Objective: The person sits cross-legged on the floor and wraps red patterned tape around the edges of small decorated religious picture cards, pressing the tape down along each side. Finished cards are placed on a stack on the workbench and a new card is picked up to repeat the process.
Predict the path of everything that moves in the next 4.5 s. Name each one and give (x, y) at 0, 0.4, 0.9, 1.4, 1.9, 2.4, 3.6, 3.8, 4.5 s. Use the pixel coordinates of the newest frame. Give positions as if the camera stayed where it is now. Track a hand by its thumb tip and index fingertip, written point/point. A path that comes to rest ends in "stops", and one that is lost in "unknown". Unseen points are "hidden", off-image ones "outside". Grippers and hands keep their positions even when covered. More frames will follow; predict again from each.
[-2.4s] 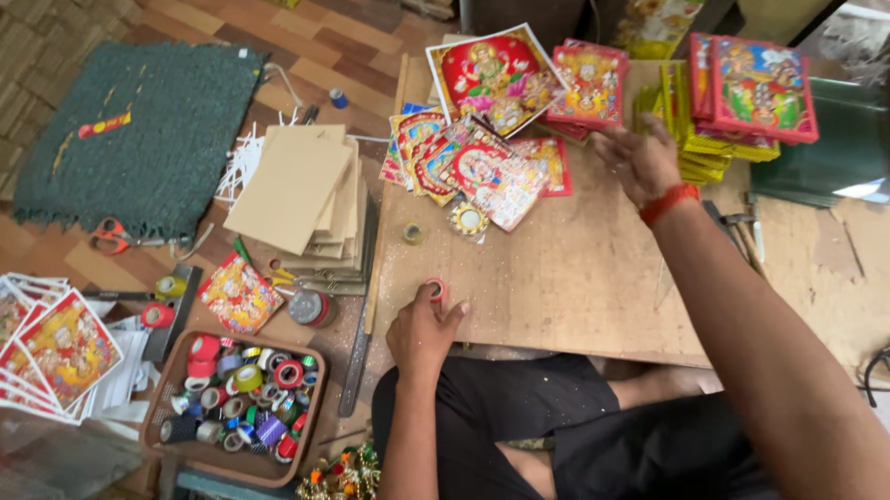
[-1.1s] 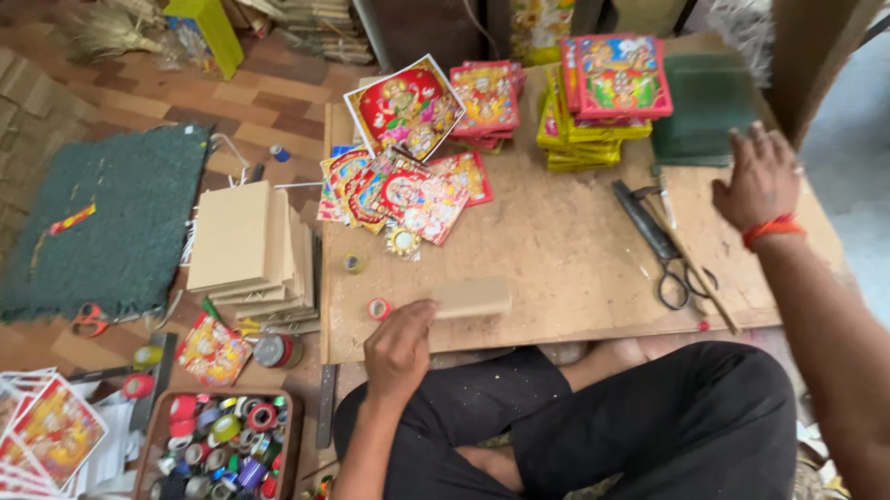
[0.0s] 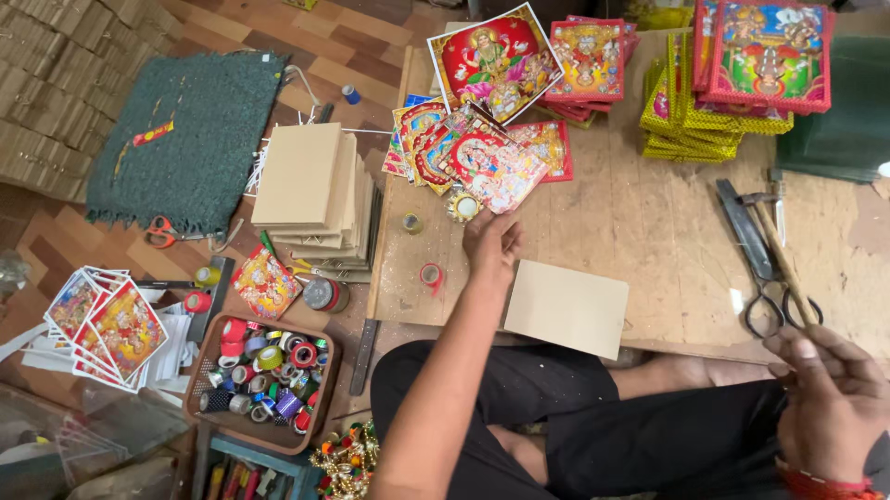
red and white deity picture card: (494, 169) (509, 184) (545, 316) (546, 314) (558, 309) (567, 314) (568, 316) (569, 316) (576, 306)
clear glass pane: (772, 317) (794, 349) (692, 337) (554, 320) (565, 311) (566, 315) (568, 317) (569, 316) (576, 306)
left hand: (510, 208)/(497, 199) (497, 215)/(493, 209) (517, 274)/(526, 255) (509, 355)/(501, 291) (514, 343)/(515, 310) (514, 342)/(519, 319) (518, 343)/(520, 312) (518, 343)/(523, 310) (518, 306)/(526, 291)
right hand: (801, 351)/(810, 343) (820, 366)/(830, 359) (700, 353)/(712, 328) (599, 344)/(604, 320) (599, 372)/(613, 321) (606, 367)/(596, 297) (612, 377)/(610, 338) (610, 376)/(611, 336) (592, 375)/(616, 329)

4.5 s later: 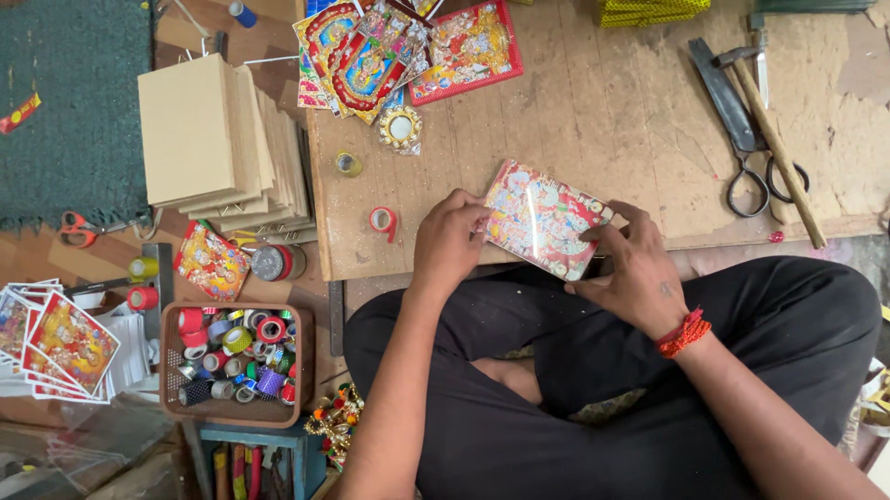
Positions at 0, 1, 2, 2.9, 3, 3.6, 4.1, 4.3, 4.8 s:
red patterned tape roll: (382, 219) (538, 289) (451, 241) hidden hidden hidden hidden hidden hidden
left hand: (484, 230)/(489, 212) (541, 299)/(538, 251) (467, 227)/(456, 236) stops
right hand: (572, 288)/(592, 234) (558, 309)/(561, 287) (593, 319)/(591, 299) (600, 314)/(586, 286) (601, 314)/(586, 285) (602, 318)/(586, 289) (601, 321)/(585, 290) (601, 321)/(585, 289) (576, 286)/(572, 267)

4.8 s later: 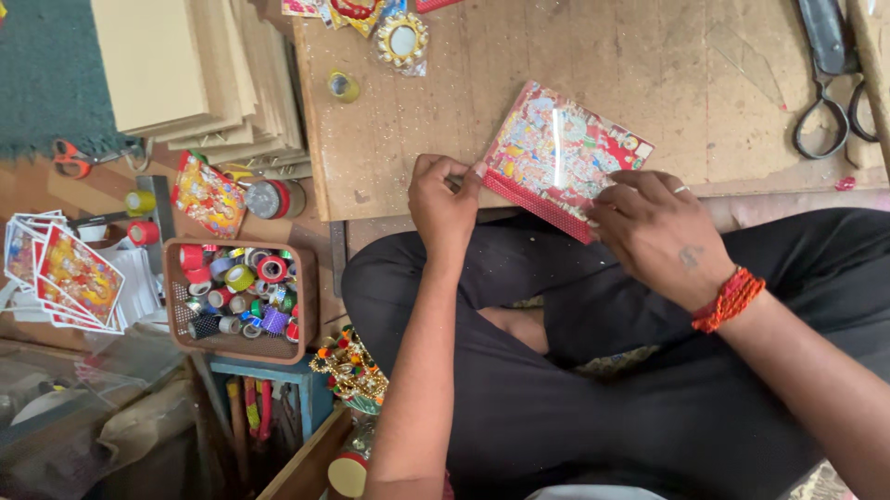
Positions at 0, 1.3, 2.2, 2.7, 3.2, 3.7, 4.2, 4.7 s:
red and white deity picture card: (565, 158) (567, 158) (564, 157) (564, 156) (563, 157) (564, 155) (569, 176) (570, 183)
clear glass pane: (565, 158) (567, 158) (564, 157) (564, 156) (563, 157) (564, 155) (569, 176) (570, 183)
left hand: (480, 166)/(468, 173) (482, 171)/(469, 170) (479, 168)/(473, 170) (484, 165)/(474, 171) (482, 162)/(437, 123) (595, 229)/(544, 148) (497, 194)/(494, 163) (515, 223)/(514, 189)

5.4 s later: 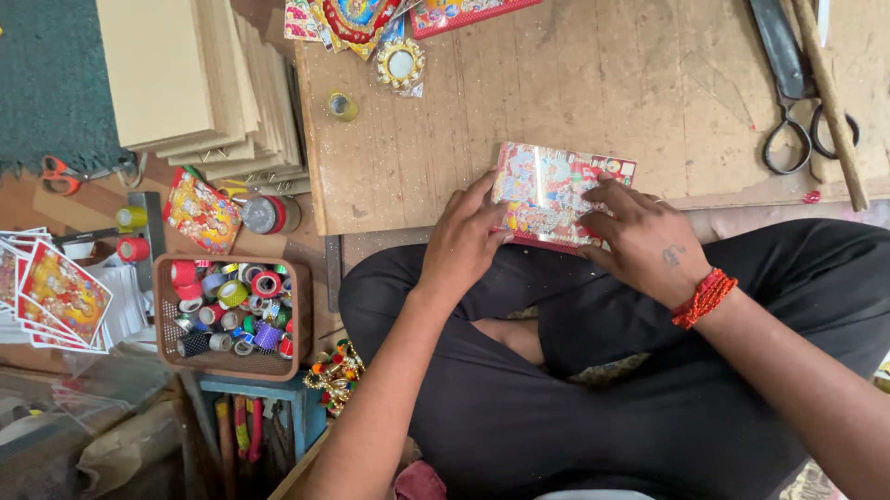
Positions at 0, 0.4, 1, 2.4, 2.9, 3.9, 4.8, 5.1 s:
red patterned tape roll: hidden hidden hidden (604, 196) (526, 225) (502, 218) (498, 226) (495, 237)
red and white deity picture card: (562, 199) (560, 197) (568, 198) (608, 263) (553, 274) (589, 269) (586, 280) (596, 299)
clear glass pane: (562, 199) (560, 197) (568, 198) (608, 263) (553, 274) (589, 269) (586, 280) (596, 299)
left hand: (506, 239)/(508, 208) (494, 232)/(505, 204) (473, 235)/(499, 214) (523, 252)/(510, 229) (516, 236)/(518, 228) (544, 266)/(501, 190) (560, 269)/(497, 195) (562, 285)/(499, 200)
right hand: (582, 250)/(587, 227) (599, 259)/(575, 214) (496, 223)/(490, 160) (630, 273)/(650, 260) (576, 295)/(590, 274) (538, 255)/(533, 220) (657, 298)/(666, 281) (695, 321)/(684, 308)

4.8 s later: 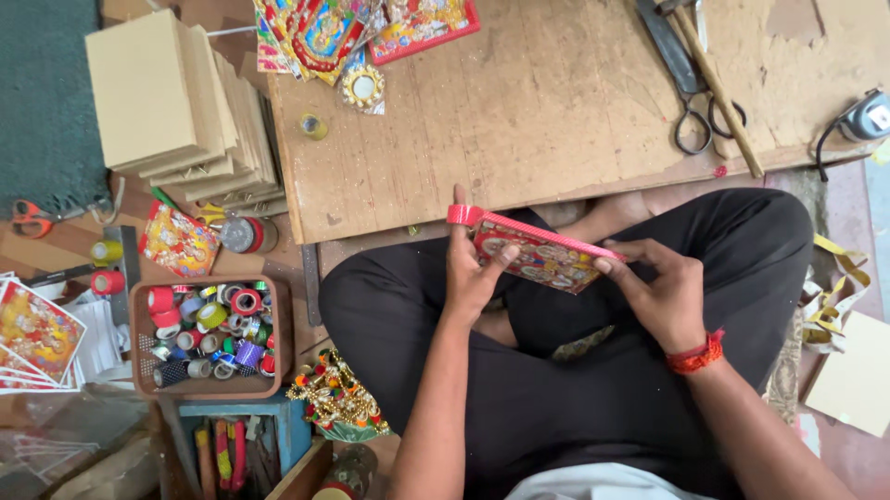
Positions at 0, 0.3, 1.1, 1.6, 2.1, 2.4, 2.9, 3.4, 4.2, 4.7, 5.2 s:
red patterned tape roll: (462, 215) (458, 220) (474, 236) (443, 230) (573, 192) (573, 183) (487, 162) (485, 170) (504, 151) (510, 156) (473, 186)
red and white deity picture card: (544, 256) (551, 264) (576, 281) (563, 267) (574, 234) (589, 221) (564, 231) (567, 232) (568, 225) (564, 225) (559, 244)
clear glass pane: (544, 256) (551, 264) (576, 281) (563, 267) (574, 234) (589, 221) (564, 231) (567, 232) (568, 225) (564, 225) (559, 244)
left hand: (519, 246)/(458, 189) (520, 255)/(460, 191) (535, 274)/(478, 200) (522, 263)/(443, 193) (609, 280)/(584, 173) (615, 233)/(587, 174) (509, 171)/(486, 132) (528, 180)/(487, 138) (561, 211)/(494, 118) (578, 220)/(503, 125) (513, 192)/(473, 147)
right hand: (606, 263)/(612, 249) (634, 270)/(624, 261) (668, 303)/(719, 286) (648, 288)/(743, 243) (571, 271)/(575, 251) (575, 263)/(574, 246) (573, 252)/(580, 239) (572, 254)/(579, 235) (570, 265)/(599, 270) (563, 270)/(581, 274) (566, 260)/(573, 250)

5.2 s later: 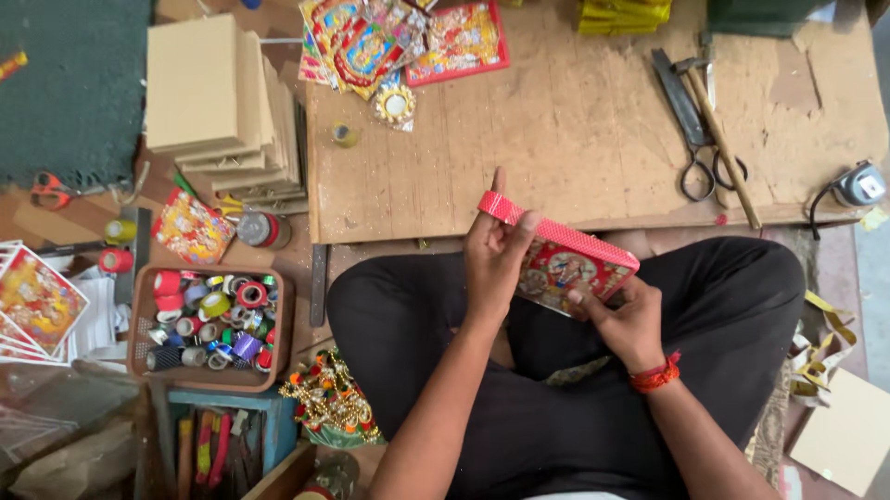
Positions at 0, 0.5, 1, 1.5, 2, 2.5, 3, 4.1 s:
red patterned tape roll: (495, 206) (499, 208) (525, 194) (520, 193) (517, 195) (517, 192) (516, 191) (494, 205)
red and white deity picture card: (570, 271) (577, 271) (590, 255) (584, 256) (583, 255) (575, 255) (580, 255) (568, 264)
clear glass pane: (570, 271) (577, 271) (590, 255) (584, 256) (583, 255) (575, 255) (580, 255) (568, 264)
left hand: (534, 215)/(498, 170) (546, 219)/(503, 172) (572, 204)/(528, 156) (562, 204)/(523, 156) (561, 202)/(521, 156) (560, 201)/(519, 156) (558, 200)/(517, 156) (555, 224)/(492, 174)
right hand: (574, 288)/(581, 279) (576, 292)/(584, 277) (583, 278)/(591, 258) (578, 280)/(587, 263) (580, 282)/(587, 260) (649, 242)/(641, 230) (647, 258)/(620, 215) (573, 230)/(584, 235)

